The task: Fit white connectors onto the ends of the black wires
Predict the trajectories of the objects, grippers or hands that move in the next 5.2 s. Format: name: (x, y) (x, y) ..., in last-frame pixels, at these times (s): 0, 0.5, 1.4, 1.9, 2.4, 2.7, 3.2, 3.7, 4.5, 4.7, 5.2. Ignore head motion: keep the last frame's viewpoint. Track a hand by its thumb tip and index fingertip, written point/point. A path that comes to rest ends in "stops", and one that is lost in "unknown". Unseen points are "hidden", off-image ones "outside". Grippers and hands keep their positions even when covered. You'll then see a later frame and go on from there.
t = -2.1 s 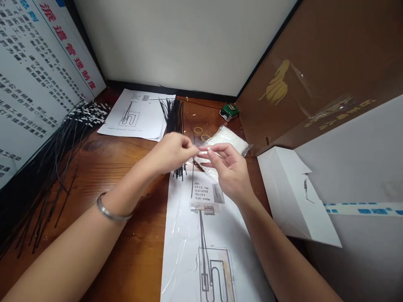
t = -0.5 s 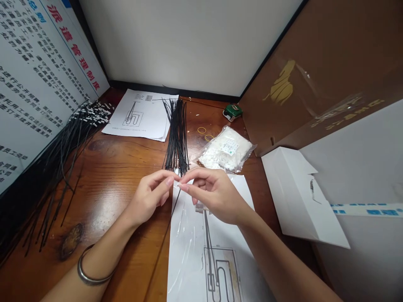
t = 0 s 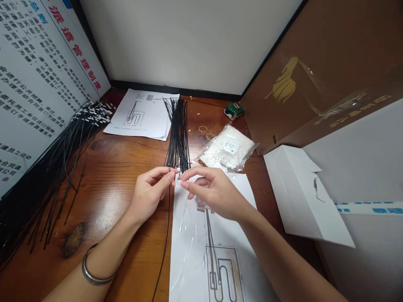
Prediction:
thin black wire: (167, 237) (170, 239) (156, 230) (155, 232) (154, 233) (154, 233) (151, 233) stops
small white connector: (179, 178) (183, 181) (195, 170) (195, 174) (196, 177) (196, 178) (196, 181) (197, 186) (194, 177) stops
left hand: (175, 174)/(178, 174) (185, 180)/(181, 178) (194, 172)/(193, 176) (194, 176)/(193, 181) (193, 178)/(193, 184) (195, 179)/(194, 185) (195, 182)/(194, 188) (196, 186)/(193, 192) (195, 179)/(194, 186) (195, 179)/(194, 184) (193, 178)/(192, 183)
right hand: (180, 185)/(181, 189) (182, 180)/(185, 185) (199, 171)/(198, 173) (198, 174)/(199, 178) (198, 176)/(200, 180) (198, 178)/(201, 181) (201, 181)/(201, 183) (201, 186)/(203, 189) (193, 176)/(197, 180) stops

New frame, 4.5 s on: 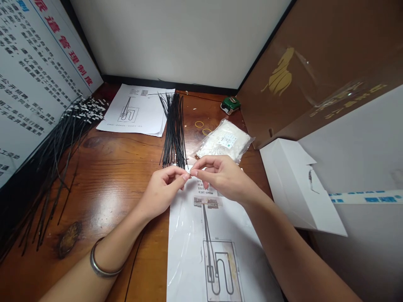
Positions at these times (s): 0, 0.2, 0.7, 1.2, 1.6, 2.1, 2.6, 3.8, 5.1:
thin black wire: (145, 232) (147, 232) (146, 233) (147, 233) (149, 233) (176, 219) hidden hidden hidden
small white connector: (190, 173) (190, 172) (188, 172) (187, 173) (185, 171) (215, 144) hidden hidden hidden
left hand: (190, 175)/(190, 182) (190, 175)/(190, 179) (189, 174)/(188, 179) (188, 174)/(187, 180) (186, 172)/(186, 178) (194, 183)/(196, 185) unknown
right hand: (189, 171)/(193, 176) (191, 170)/(193, 175) (189, 171)/(191, 177) (190, 172)/(191, 178) (188, 172)/(187, 175) (215, 145)/(215, 148) (228, 158)/(219, 155) (221, 156)/(216, 157) (220, 155)/(216, 157)

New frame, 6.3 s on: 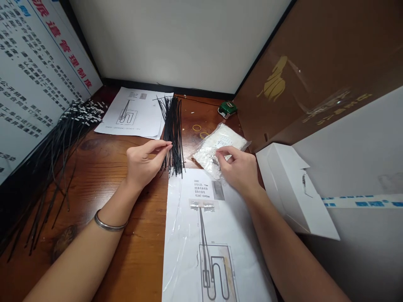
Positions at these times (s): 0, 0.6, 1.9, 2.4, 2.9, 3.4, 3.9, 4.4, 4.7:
thin black wire: (150, 189) (149, 192) (148, 196) (149, 204) (159, 201) (156, 204) (156, 200) (155, 203) (154, 204)
small white connector: hidden (216, 149) hidden (176, 145) (176, 149) (174, 151) stops
left hand: (170, 147)/(171, 145) (170, 155)/(173, 157) (166, 146)/(167, 144) (172, 147)/(170, 151) (177, 151)/(173, 156) (178, 153)/(175, 159) (177, 152)/(173, 156) stops

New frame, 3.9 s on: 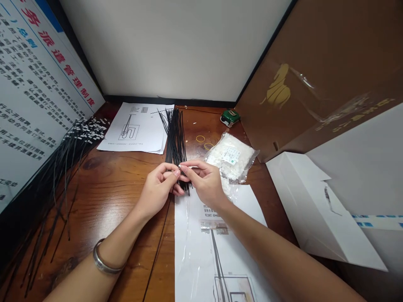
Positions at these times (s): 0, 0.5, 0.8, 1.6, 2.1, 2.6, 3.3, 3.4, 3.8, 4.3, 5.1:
thin black wire: (164, 226) (163, 230) (162, 231) (163, 229) (160, 231) (159, 232) (158, 231) (158, 231) (158, 231) (159, 232) (165, 231)
left hand: (184, 170)/(180, 173) (183, 169)/(180, 174) (182, 169)/(180, 174) (185, 172)/(180, 175) (183, 173)/(180, 176) (182, 171)/(178, 174) (183, 172)/(179, 176) (183, 172)/(179, 176) (183, 172)/(179, 175) (184, 172)/(180, 175) (190, 178)/(184, 180)

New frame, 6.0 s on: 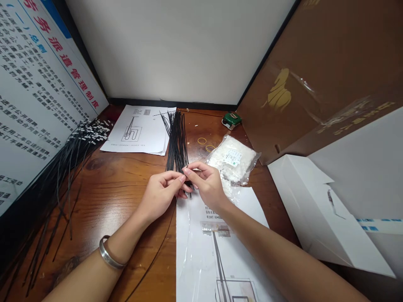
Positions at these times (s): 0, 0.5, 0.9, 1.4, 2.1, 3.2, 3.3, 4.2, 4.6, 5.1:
thin black wire: (166, 235) (166, 235) (154, 235) stops
left hand: (189, 176)/(190, 184) (187, 174)/(187, 182) (186, 174)/(185, 182) (185, 175)/(184, 183) (185, 173)/(184, 179) stops

